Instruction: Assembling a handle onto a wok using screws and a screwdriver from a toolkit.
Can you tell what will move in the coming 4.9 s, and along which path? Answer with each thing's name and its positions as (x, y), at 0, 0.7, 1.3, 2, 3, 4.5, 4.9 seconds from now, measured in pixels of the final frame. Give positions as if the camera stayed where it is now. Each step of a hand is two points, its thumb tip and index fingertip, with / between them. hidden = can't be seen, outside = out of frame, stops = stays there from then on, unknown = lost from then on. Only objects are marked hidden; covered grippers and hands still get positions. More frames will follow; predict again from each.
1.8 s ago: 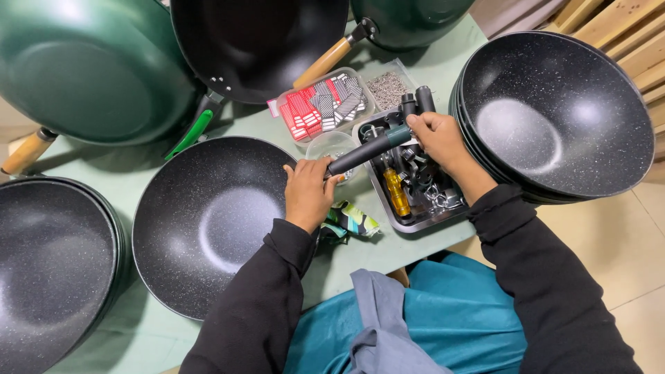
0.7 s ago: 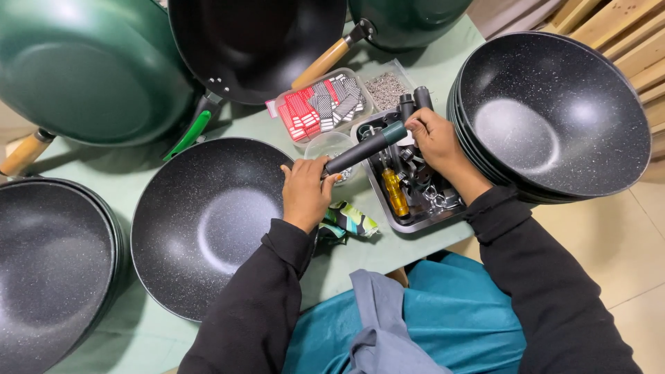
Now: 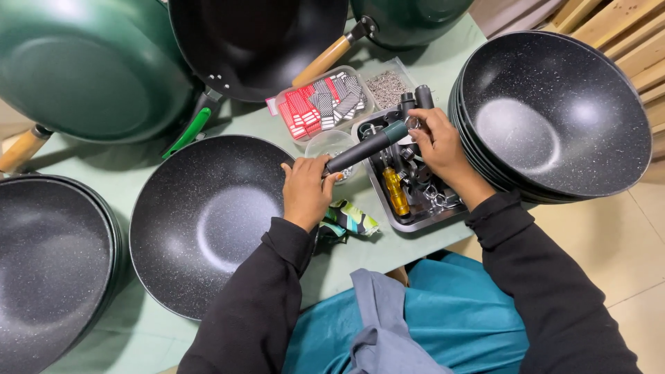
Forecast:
right hand: (413, 126)/(412, 111) (410, 119)/(412, 126) (409, 126)/(409, 109) (408, 118)/(411, 133) (410, 129)/(405, 120) (414, 125)/(410, 127) (409, 115)/(411, 137)

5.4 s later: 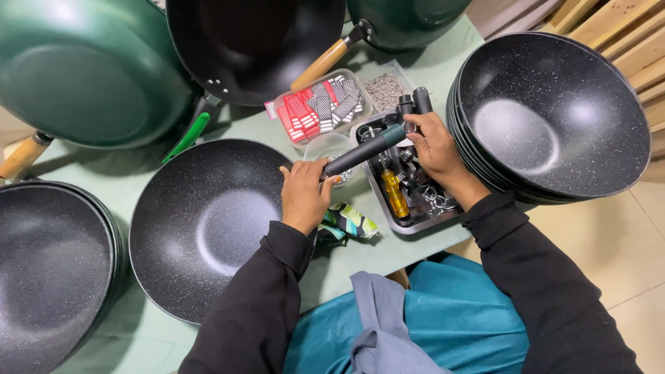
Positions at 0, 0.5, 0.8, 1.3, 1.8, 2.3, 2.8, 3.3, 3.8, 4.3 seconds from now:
right hand: (408, 132)/(405, 115) (408, 119)/(412, 136) (412, 130)/(408, 115) (409, 125)/(405, 120) (406, 133)/(405, 115) (408, 123)/(408, 131) (407, 124)/(410, 139) (408, 132)/(405, 126) (404, 123)/(408, 138) (404, 126)/(409, 139)

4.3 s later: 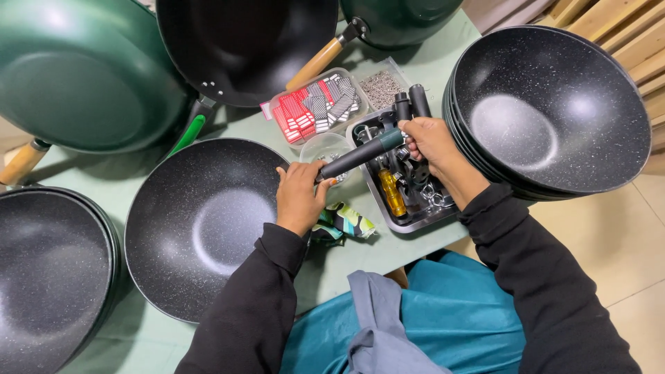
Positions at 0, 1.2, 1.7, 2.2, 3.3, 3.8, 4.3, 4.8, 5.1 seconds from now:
metal ring-head screw: (404, 134) (398, 102) stops
short silver ball chain: hidden hidden hidden (368, 77) (364, 55) (354, 52) (317, 71) (286, 98) (287, 105)
left hand: (333, 180)/(323, 166) (371, 86)/(369, 85) (367, 91)/(368, 87) (363, 83)/(369, 72) (356, 64)/(360, 67) (358, 60)/(362, 52) (310, 85)/(307, 78) (278, 111)/(274, 97) (276, 114)/(277, 108)
right hand: (401, 125)/(407, 138) (374, 73)/(374, 75) (375, 80)/(376, 83) (378, 62)/(375, 68) (382, 38)/(370, 44) (360, 33)/(358, 43) (321, 50)/(325, 59) (291, 88)/(291, 88) (295, 94)/(295, 95)

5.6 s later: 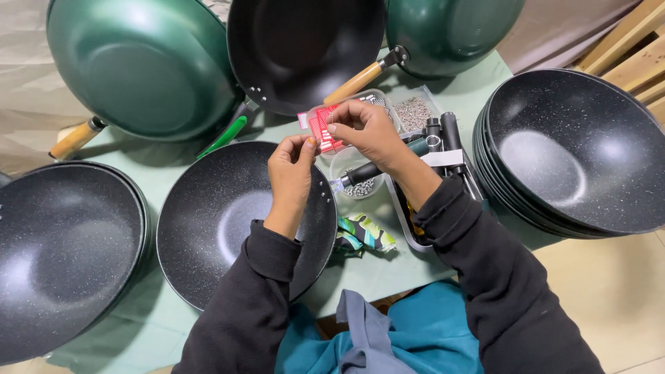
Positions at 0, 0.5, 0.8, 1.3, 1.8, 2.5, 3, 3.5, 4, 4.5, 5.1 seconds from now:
short silver ball chain: (323, 134) (331, 128) (336, 125) (340, 99) hidden hidden (347, 105) (340, 148) (358, 163) (360, 173) (375, 166)
black-and-white striped tag: hidden hidden hidden hidden hidden (353, 124) (342, 124) (314, 171) (315, 179) (339, 193) (360, 184)
left hand: (313, 138)/(314, 137) (318, 139)/(318, 142) (326, 137)/(324, 139) (328, 113)/(329, 111) (347, 117)/(351, 121) (352, 122)/(352, 124) (338, 120)/(341, 115) (310, 168)/(313, 162) (308, 176)/(312, 174) (335, 188)/(338, 189) (348, 205)/(343, 173)
right hand: (327, 127)/(328, 120) (341, 114)/(341, 110) (349, 108)/(352, 103) (350, 84)/(352, 82) (355, 101)/(357, 105) (362, 104)/(364, 110) (351, 103)/(353, 108) (345, 145)/(341, 139) (362, 158)/(359, 151) (365, 168)/(364, 161) (378, 162)/(376, 158)

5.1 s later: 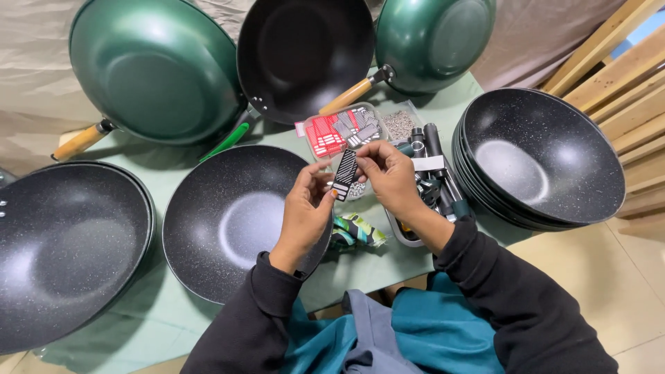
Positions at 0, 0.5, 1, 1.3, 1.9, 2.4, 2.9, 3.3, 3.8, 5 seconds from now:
short silver ball chain: (356, 160) (361, 160) (347, 176) (346, 177) (359, 167) (389, 148) (412, 136) (416, 134) (410, 131) (413, 156)
black-and-white striped tag: (344, 175) (337, 181) (347, 193) (348, 195) (354, 196) (352, 191) (356, 181) (364, 152) (404, 134) (408, 154)
left hand: (334, 192)/(330, 165) (332, 194)/(341, 183) (352, 194)/(353, 189) (350, 196)/(350, 194) (354, 195)/(354, 194) (343, 200)/(349, 184) (358, 177)/(344, 156) (376, 154)/(373, 146) (417, 140)/(415, 127) (415, 158)/(413, 157)
right hand: (359, 157)/(357, 154) (365, 149)/(367, 147) (351, 165)/(351, 161) (348, 167)/(353, 163) (361, 154)/(360, 150) (392, 136)/(392, 134) (417, 122)/(417, 120) (424, 122)/(424, 119) (418, 134)/(418, 130) (424, 178)/(416, 162)

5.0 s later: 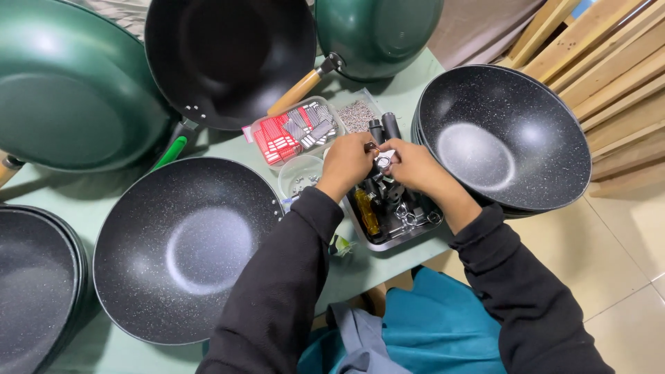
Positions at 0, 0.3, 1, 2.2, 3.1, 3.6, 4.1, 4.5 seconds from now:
left hand: (376, 151)/(375, 150) (375, 157)/(375, 154) (381, 148)/(381, 150) (366, 137)/(370, 136) (366, 145)/(373, 141) stops
right hand: (390, 170)/(380, 154) (395, 157)/(389, 156) (385, 157)/(381, 150) (380, 150)/(378, 148) stops

